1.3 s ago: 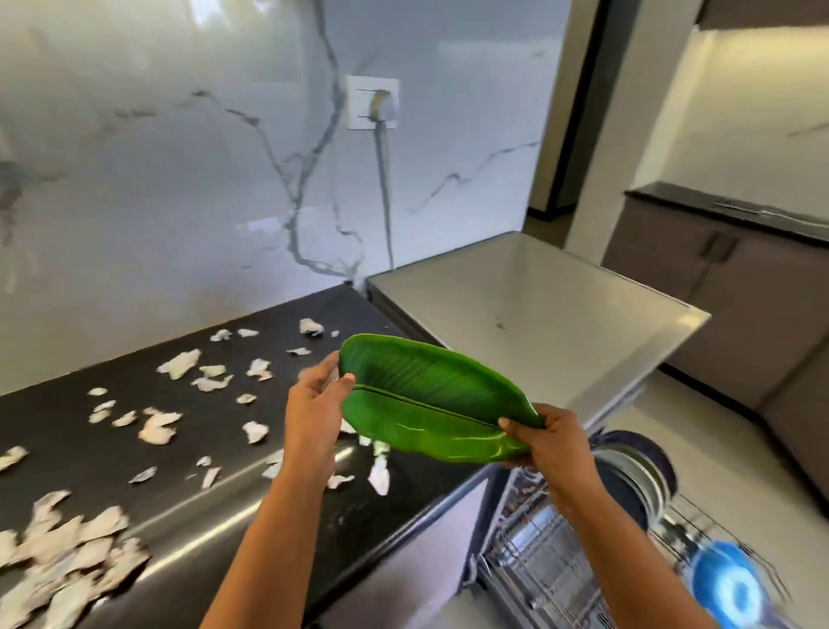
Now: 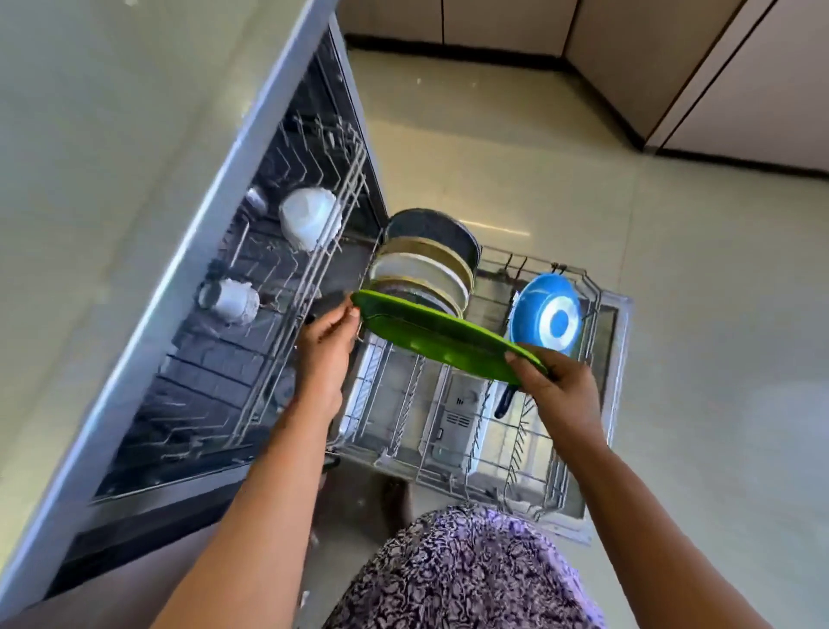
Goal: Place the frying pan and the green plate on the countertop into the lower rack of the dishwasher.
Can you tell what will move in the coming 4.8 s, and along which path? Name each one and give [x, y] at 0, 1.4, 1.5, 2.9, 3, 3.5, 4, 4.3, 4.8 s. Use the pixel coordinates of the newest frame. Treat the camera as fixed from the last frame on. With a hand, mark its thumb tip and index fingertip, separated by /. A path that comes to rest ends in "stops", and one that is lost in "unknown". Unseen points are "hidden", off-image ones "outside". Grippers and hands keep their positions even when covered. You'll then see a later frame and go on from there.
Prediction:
green leaf-shaped oval plate: [447, 337] [414, 347] stops
left hand: [356, 316]/[352, 300] [359, 358]/[362, 362] [365, 367]/[371, 368] unknown
right hand: [506, 353]/[504, 349] [439, 366]/[455, 355] [438, 383]/[452, 369] unknown

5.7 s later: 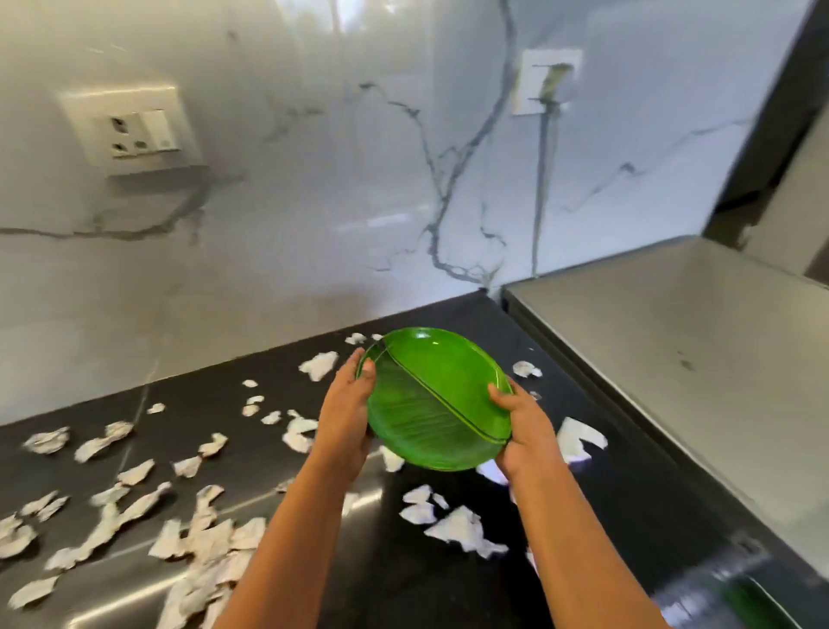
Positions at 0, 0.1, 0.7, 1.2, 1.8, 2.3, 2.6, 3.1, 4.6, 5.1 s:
round green plate: [438, 398] [510, 430] outside outside outside outside outside outside outside hidden
left hand: [390, 369]/[399, 357] [454, 394]/[474, 390] outside outside [795, 615]/[814, 618] [745, 623]/[754, 605] [737, 613]/[748, 602] outside/[746, 616] unknown
right hand: [494, 396]/[492, 376] [561, 424]/[560, 403] outside outside outside outside outside outside unknown

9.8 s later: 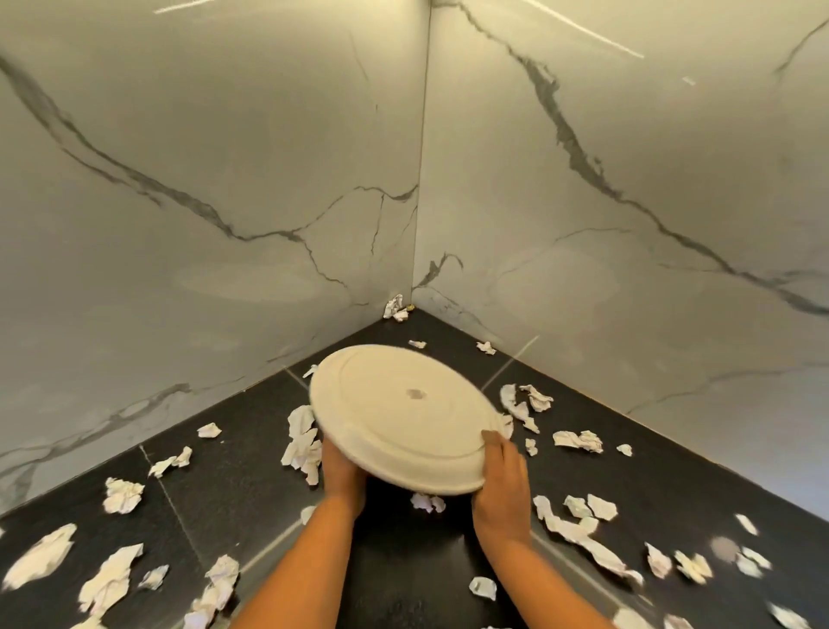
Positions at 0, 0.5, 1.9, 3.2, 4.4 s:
large white plate with leaf print: [407, 416] [484, 522] hidden hidden hidden
left hand: [347, 442]/[345, 426] [403, 474]/[388, 453] unknown
right hand: [489, 462]/[486, 436] outside/[608, 626] unknown

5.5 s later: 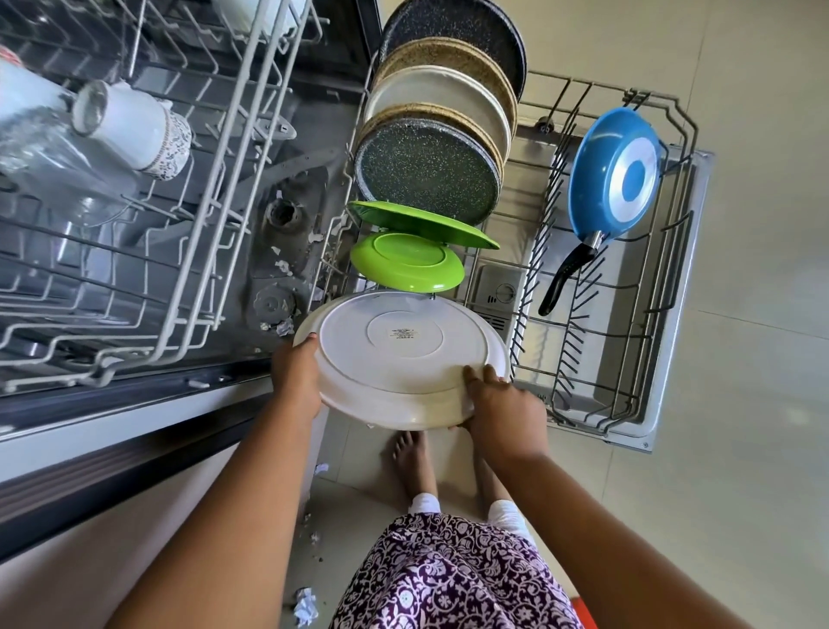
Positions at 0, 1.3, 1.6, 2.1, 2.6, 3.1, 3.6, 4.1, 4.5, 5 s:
large white plate with leaf print: [402, 358] [378, 368] [385, 330] [404, 325] [399, 322] [150, 246] stops
lower dishwasher wire rack: [505, 253] [505, 253] [505, 253] [505, 253] [505, 253] [505, 253] [505, 253] [505, 253] [357, 229] [237, 224]
left hand: [315, 334]/[313, 337] [331, 398]/[324, 370] [335, 344]/[328, 323] [353, 314]/[351, 307] [323, 348]/[354, 347] [540, 401]/[542, 397] [651, 393]/[612, 346] [564, 359]/[555, 318] [467, 325]/[461, 281] [346, 306]/[342, 261]
right hand: [471, 409]/[470, 367] [472, 425]/[476, 380] [471, 397]/[472, 356] [481, 380]/[480, 331] [504, 391]/[515, 334] [657, 343]/[685, 325] [678, 281]/[657, 290] [601, 270]/[592, 285] [475, 236]/[471, 247] [337, 209]/[356, 185]

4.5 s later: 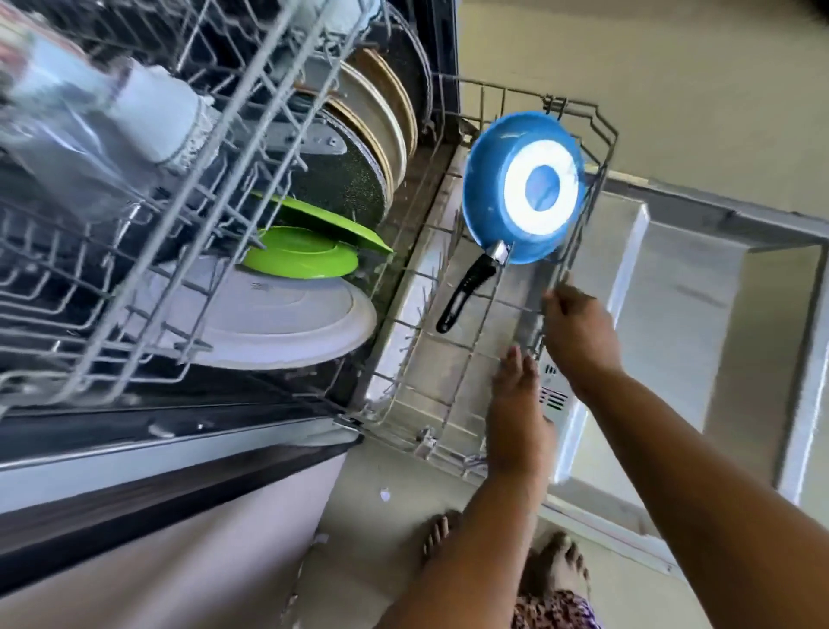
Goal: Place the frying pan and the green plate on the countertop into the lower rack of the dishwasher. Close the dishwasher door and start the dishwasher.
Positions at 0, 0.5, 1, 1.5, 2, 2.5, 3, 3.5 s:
lower dishwasher wire rack: [402, 266] [273, 246] [253, 243] [319, 242] stops
steel dishwasher door: [602, 344] [602, 344] [602, 344] [602, 344] [576, 339] [587, 344] [790, 351] outside
left hand: [520, 397]/[518, 341] [375, 351]/[379, 299] [342, 338]/[350, 284] [425, 386]/[419, 339] [640, 450]/[639, 401] [685, 452]/[671, 403] outside unknown
right hand: [543, 288]/[536, 301] [382, 239]/[407, 216] [362, 264]/[382, 227] [605, 448]/[638, 432] [809, 511]/[802, 528] [812, 503]/[764, 525] outside unknown

